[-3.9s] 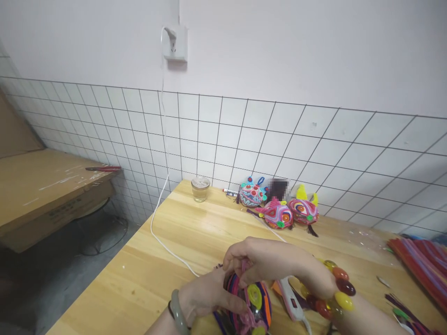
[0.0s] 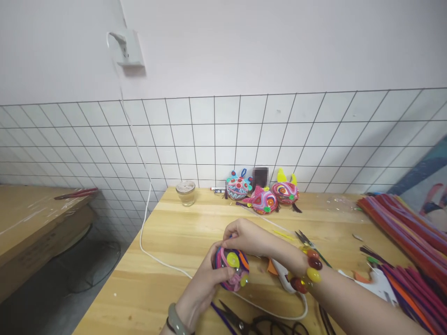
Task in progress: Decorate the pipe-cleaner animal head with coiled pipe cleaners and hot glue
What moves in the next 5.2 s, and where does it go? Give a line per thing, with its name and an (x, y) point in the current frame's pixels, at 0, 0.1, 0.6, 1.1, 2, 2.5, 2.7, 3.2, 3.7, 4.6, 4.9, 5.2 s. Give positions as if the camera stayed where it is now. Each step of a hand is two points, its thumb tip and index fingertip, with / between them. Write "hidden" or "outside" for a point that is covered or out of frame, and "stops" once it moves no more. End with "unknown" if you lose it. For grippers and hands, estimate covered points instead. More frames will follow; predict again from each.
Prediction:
pipe-cleaner animal head with blue ears and yellow eyes: (231, 268) (232, 267) (231, 263) (231, 262) (231, 266) (232, 270) (232, 269) (232, 267) (229, 264) (229, 261) (225, 258) (222, 254)
left hand: (236, 271)/(232, 248) (233, 267)/(232, 247) (227, 257)/(230, 250) (229, 258)/(229, 249) (241, 272)/(230, 246) (240, 272)/(231, 249) (240, 272)/(231, 249) (239, 272)/(232, 250) (238, 267)/(228, 244) (239, 267)/(226, 243) (230, 258)/(226, 240) (224, 253)/(224, 241)
right hand: (223, 246)/(224, 247) (220, 244)/(223, 245) (217, 243)/(219, 242) (217, 243)/(219, 242) (222, 254)/(223, 252) (222, 254)/(223, 253) (223, 253)/(226, 253) (223, 253)/(225, 252) (221, 251)/(225, 249) (221, 250)/(227, 246) (222, 233)/(220, 224) (234, 257)/(229, 256)

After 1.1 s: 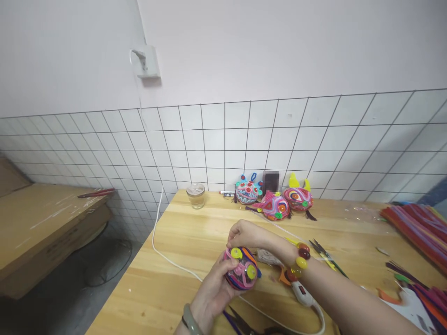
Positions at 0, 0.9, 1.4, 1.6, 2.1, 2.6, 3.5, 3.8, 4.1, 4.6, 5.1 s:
pipe-cleaner animal head with blue ears and yellow eyes: (241, 267) (241, 271) (242, 275) (242, 274) (242, 272) (240, 268) (239, 266) (236, 262) (232, 258) (231, 254) (222, 250)
left hand: (239, 263)/(239, 254) (251, 278)/(240, 251) (251, 277)/(242, 253) (250, 278)/(241, 254) (250, 277)/(242, 254) (249, 273)/(238, 248) (249, 272)/(236, 248) (241, 263)/(236, 244) (234, 257)/(234, 244) (227, 250)/(231, 247) (221, 249)/(216, 235)
right hand: (227, 246)/(229, 246) (232, 258)/(233, 256) (232, 258)/(233, 257) (233, 257)/(236, 257) (233, 257)/(235, 256) (231, 254)/(235, 253) (231, 254)/(237, 250) (232, 236)/(230, 228) (244, 262)/(240, 260) (258, 271)/(254, 266) (251, 283)/(242, 271)

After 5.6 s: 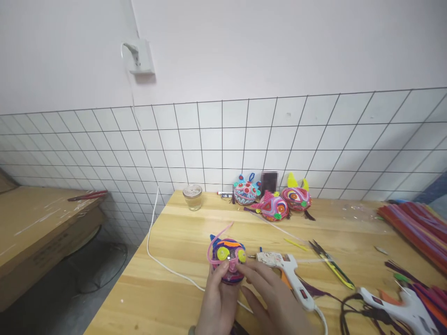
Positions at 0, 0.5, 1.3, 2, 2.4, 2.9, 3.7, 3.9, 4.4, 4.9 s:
pipe-cleaner animal head with blue ears and yellow eyes: (228, 260) (231, 261) (233, 263) (240, 262) (242, 262) (244, 264) (244, 264) (247, 267) (252, 272) (248, 268)
left hand: (228, 260)/(229, 253) (231, 259)/(234, 255) (226, 258)/(228, 252) (236, 265)/(241, 253) (241, 270)/(241, 251) (249, 278)/(243, 253) (242, 271)/(248, 258) (236, 270)/(246, 262) (240, 272)/(250, 264) (237, 265)/(247, 262)
right hand: (248, 285)/(234, 266) (248, 281)/(238, 261) (242, 283)/(244, 250) (248, 272)/(249, 247) (251, 274)/(249, 248) (256, 279)/(252, 248) (255, 280)/(257, 249) (261, 280)/(260, 253) (264, 279)/(260, 258) (267, 283)/(261, 258)

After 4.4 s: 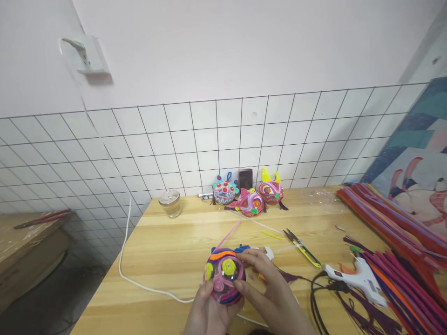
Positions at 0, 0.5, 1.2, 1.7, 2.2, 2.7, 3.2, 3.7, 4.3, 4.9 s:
pipe-cleaner animal head with blue ears and yellow eyes: (226, 275) (222, 272) (221, 271) (222, 271) (222, 271) (219, 269) (221, 270) (222, 270) (219, 269) (216, 267)
left hand: (213, 279)/(224, 268) (211, 272)/(221, 266) (211, 271)/(219, 261) (212, 271)/(221, 265) (212, 270)/(221, 263) (214, 268)/(223, 261) (215, 268)/(226, 262) (217, 269)/(227, 263) (214, 265)/(224, 261) (209, 263)/(223, 260)
right hand: (238, 280)/(234, 259) (241, 283)/(235, 259) (239, 285)/(231, 258) (240, 287)/(232, 260) (240, 285)/(231, 260) (240, 282)/(234, 257) (241, 284)/(233, 259) (242, 284)/(234, 258) (243, 287)/(232, 261) (241, 292)/(228, 266)

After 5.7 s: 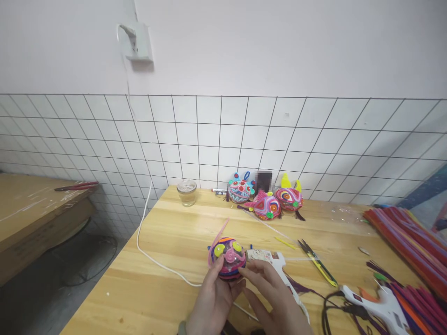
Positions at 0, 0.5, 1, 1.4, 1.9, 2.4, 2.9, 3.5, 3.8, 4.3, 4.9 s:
pipe-cleaner animal head with blue ears and yellow eyes: (228, 259) (226, 258) (234, 260) (240, 269) (242, 273) (241, 278) (262, 313) (259, 319) (256, 311) (256, 306) (255, 305)
left hand: (224, 255)/(235, 253) (234, 262)/(231, 250) (234, 260)/(237, 243) (236, 293)/(241, 256) (233, 291)/(242, 258) (221, 273)/(247, 271) outside/(274, 286) outside/(265, 286) (253, 321)/(260, 282) (253, 310)/(260, 278) (254, 317)/(256, 279)
right hand: (250, 288)/(236, 271) (249, 291)/(237, 272) (263, 277)/(262, 263) (259, 295)/(262, 252) (259, 299)/(258, 253) (281, 267)/(269, 256) (274, 273)/(265, 261) (254, 281)/(243, 279) (264, 275)/(259, 283) (261, 269)/(253, 274) (261, 272)/(260, 279)

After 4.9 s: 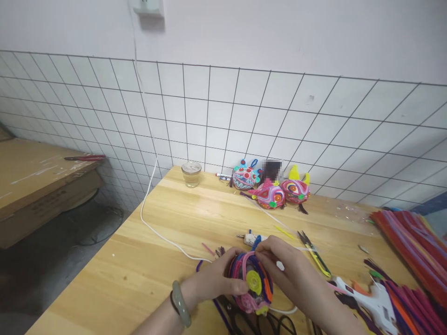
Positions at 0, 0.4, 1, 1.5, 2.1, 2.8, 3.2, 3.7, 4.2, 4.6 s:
pipe-cleaner animal head with blue ears and yellow eyes: (250, 282) (248, 275) (245, 266) (243, 259) (242, 256) (242, 255) (242, 255) (247, 259) stops
left hand: (248, 292)/(253, 260) (250, 289)/(249, 255) (252, 278)/(247, 247) (245, 259)/(244, 243) (242, 255)/(242, 241) (247, 263)/(238, 238) (234, 246)/(244, 241) (242, 256)/(248, 240) (239, 249)/(249, 255) (239, 250)/(250, 252)
right hand: (260, 254)/(257, 261) (261, 259)/(253, 263) (259, 262)/(243, 256) (267, 270)/(245, 246) (262, 270)/(242, 240) (271, 272)/(248, 245) (277, 243)/(268, 227) (271, 257)/(261, 244) (267, 263)/(256, 252) (265, 266)/(253, 253)

